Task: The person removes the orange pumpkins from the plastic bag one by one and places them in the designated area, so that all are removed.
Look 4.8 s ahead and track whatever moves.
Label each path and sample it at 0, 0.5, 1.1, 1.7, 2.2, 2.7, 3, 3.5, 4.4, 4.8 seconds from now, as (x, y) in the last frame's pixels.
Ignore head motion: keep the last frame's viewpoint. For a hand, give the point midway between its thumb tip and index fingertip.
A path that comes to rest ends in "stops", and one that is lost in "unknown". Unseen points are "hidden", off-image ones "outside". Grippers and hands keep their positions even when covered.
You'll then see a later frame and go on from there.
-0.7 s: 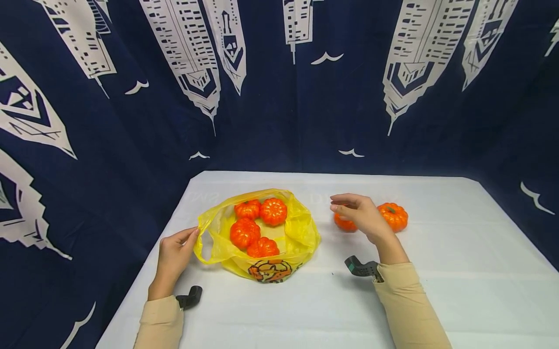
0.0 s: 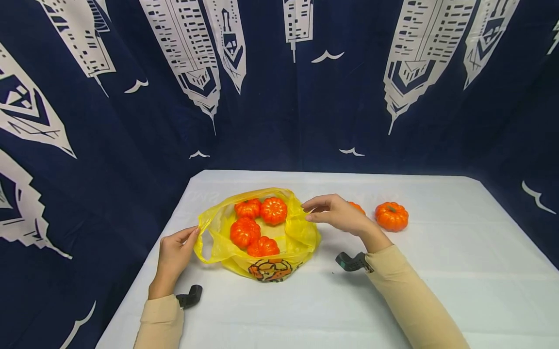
right hand: (310, 214) (295, 221) (283, 228) (272, 233) (266, 241) (265, 241) (267, 241) (272, 246) (275, 240) (276, 236)

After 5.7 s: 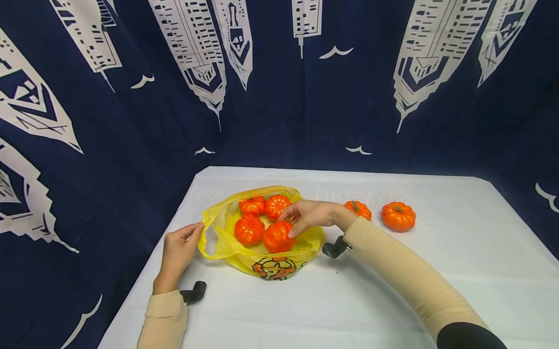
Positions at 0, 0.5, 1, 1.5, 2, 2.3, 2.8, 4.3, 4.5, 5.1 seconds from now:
small orange pumpkin: (279, 237) (281, 232) (285, 227) (288, 227) (274, 236) (283, 230) stops
right hand: (289, 232) (291, 225) (295, 221) (300, 220) (301, 221) (297, 220) (294, 221) (289, 231) (289, 233) (287, 229)

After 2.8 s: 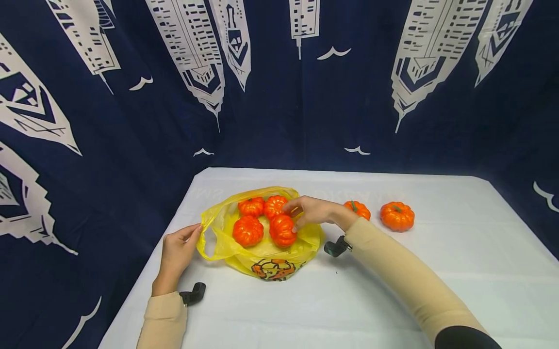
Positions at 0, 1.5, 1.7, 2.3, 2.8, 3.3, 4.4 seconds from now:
small orange pumpkin: (283, 231) (282, 235) (281, 235) (281, 232) (283, 230) (287, 227) (303, 228)
right hand: (293, 222) (288, 231) (288, 233) (286, 229) (289, 223) (294, 221) (308, 221)

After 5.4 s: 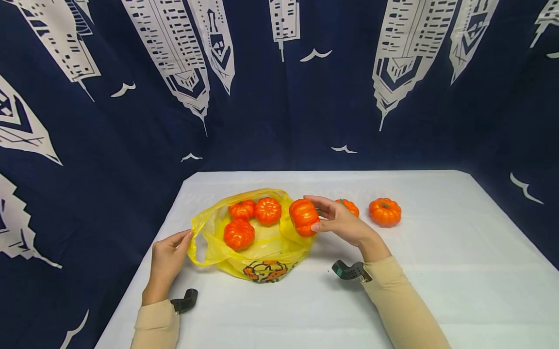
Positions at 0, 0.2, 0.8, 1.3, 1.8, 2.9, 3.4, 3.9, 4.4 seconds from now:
small orange pumpkin: (304, 217) (309, 214) (322, 206) (335, 198) (354, 193) (398, 187) (411, 190) (423, 191) (431, 196)
right hand: (312, 212) (318, 211) (332, 203) (345, 195) (363, 189) (407, 184) (423, 184) (436, 187) (443, 194)

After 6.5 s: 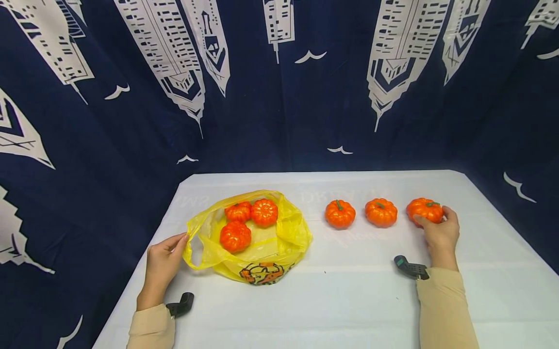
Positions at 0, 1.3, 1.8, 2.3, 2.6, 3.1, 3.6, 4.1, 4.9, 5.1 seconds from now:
right hand: (439, 212) (392, 184) (329, 186) (275, 208) (256, 217) (245, 227) (243, 231) (243, 231) (249, 226) (251, 224)

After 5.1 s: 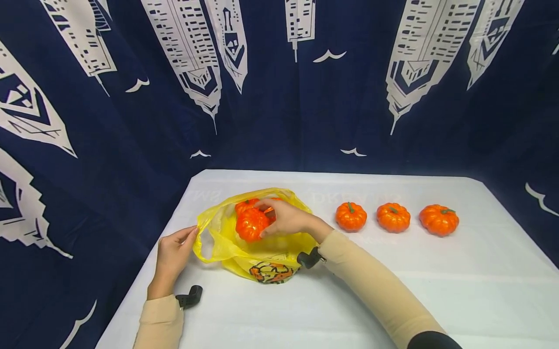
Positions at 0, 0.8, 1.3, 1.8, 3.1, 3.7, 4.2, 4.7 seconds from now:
small orange pumpkin: (252, 225) (280, 222) (304, 220) (319, 216) (379, 217) (380, 218) (366, 227) (358, 245)
right hand: (263, 222) (290, 218) (314, 217) (333, 215) (386, 205) (385, 209) (367, 223) (357, 246)

